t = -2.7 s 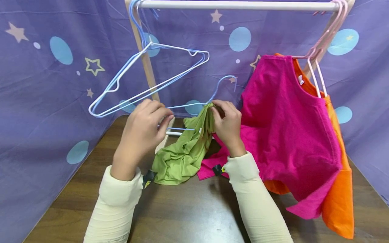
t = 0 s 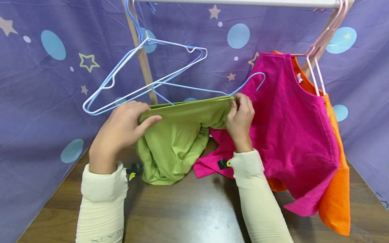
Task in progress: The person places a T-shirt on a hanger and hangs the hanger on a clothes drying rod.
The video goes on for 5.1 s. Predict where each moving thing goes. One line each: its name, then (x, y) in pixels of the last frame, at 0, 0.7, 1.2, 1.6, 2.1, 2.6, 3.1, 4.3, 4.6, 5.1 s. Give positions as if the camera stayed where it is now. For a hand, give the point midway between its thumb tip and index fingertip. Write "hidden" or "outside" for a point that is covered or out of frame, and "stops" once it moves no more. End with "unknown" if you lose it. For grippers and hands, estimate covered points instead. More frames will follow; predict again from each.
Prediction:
green T-shirt: (179, 136) (172, 137) (173, 141) (174, 143) (175, 139) (175, 139) (176, 141) (175, 132) stops
blue wire hanger: (222, 93) (224, 99) (220, 104) (216, 103) (222, 100) (223, 100) (217, 99) (220, 93) (220, 94) (217, 95)
left hand: (149, 120) (140, 116) (148, 116) (148, 114) (148, 121) (147, 113) (146, 111) (141, 99) stops
right hand: (228, 98) (226, 102) (219, 106) (217, 104) (223, 101) (223, 101) (219, 100) (224, 97) (223, 96) (219, 97)

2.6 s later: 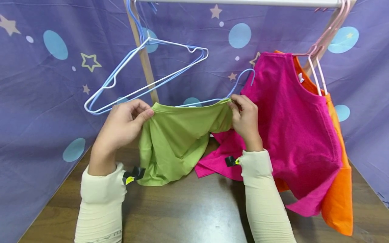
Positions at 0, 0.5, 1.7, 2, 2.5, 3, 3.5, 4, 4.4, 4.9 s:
blue wire hanger: (224, 99) (218, 98) (221, 93) (221, 94) (218, 95) (215, 95) (211, 97) (207, 98) (207, 98) (203, 98)
left hand: (149, 113) (148, 110) (142, 99) (139, 98) (141, 100) (145, 102) (149, 103) (152, 104) (156, 104) (159, 107)
right hand: (224, 100) (220, 100) (225, 97) (224, 96) (220, 97) (218, 97) (213, 98) (209, 99) stops

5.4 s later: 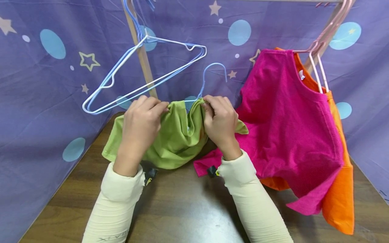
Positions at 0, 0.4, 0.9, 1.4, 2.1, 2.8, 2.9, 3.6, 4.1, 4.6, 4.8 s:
green T-shirt: (176, 136) (175, 136) (173, 133) (169, 131) (170, 133) (177, 136) (178, 136) (176, 137) (175, 137) stops
blue wire hanger: (197, 99) (194, 99) (185, 93) (175, 86) (176, 89) (195, 97) (197, 99) (203, 99) (208, 96) (211, 95) (213, 94)
left hand: (162, 105) (159, 103) (148, 99) (137, 95) (139, 97) (161, 104) (163, 104) (157, 106) (147, 107) (138, 108) (135, 107)
right hand: (199, 100) (196, 100) (199, 100) (210, 99) (215, 104) (199, 101) (198, 101) (203, 99) (207, 98) (210, 97) (213, 96)

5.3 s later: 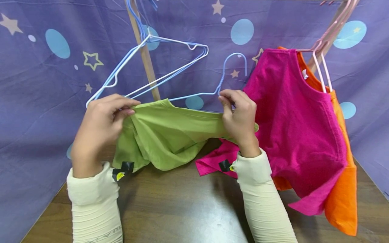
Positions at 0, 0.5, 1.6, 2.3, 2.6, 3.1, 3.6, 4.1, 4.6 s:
blue wire hanger: (216, 93) (220, 91) (213, 95) (211, 96) (204, 98) (199, 96) (186, 85) (180, 82) (181, 88)
left hand: (131, 106) (129, 110) (148, 110) (151, 110) (155, 109) (148, 105) (133, 99) (126, 96) (125, 96)
right hand: (216, 94) (221, 92) (212, 96) (210, 96) (205, 98) (213, 95) (221, 100) (222, 99) (228, 107)

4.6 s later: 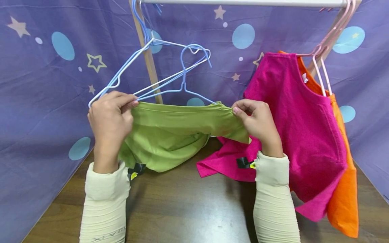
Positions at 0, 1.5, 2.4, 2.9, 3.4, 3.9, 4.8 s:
green T-shirt: (175, 132) (172, 132) (174, 134) (179, 134) (183, 134) (186, 134) (186, 141)
blue wire hanger: (184, 90) (180, 83) (187, 93) (192, 88) (201, 90) (206, 92) (207, 103)
left hand: (129, 98) (129, 98) (136, 101) (141, 101) (153, 104) (158, 107) (165, 121)
right hand: (229, 110) (222, 96) (223, 112) (227, 99) (214, 100) (210, 97) (207, 103)

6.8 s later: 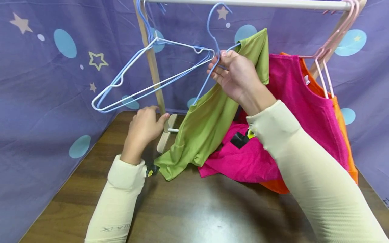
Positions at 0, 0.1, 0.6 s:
green T-shirt: (210, 120) (213, 118) (221, 117)
blue wire hanger: (218, 59) (221, 55) (236, 42)
right hand: (217, 55) (220, 50) (232, 37)

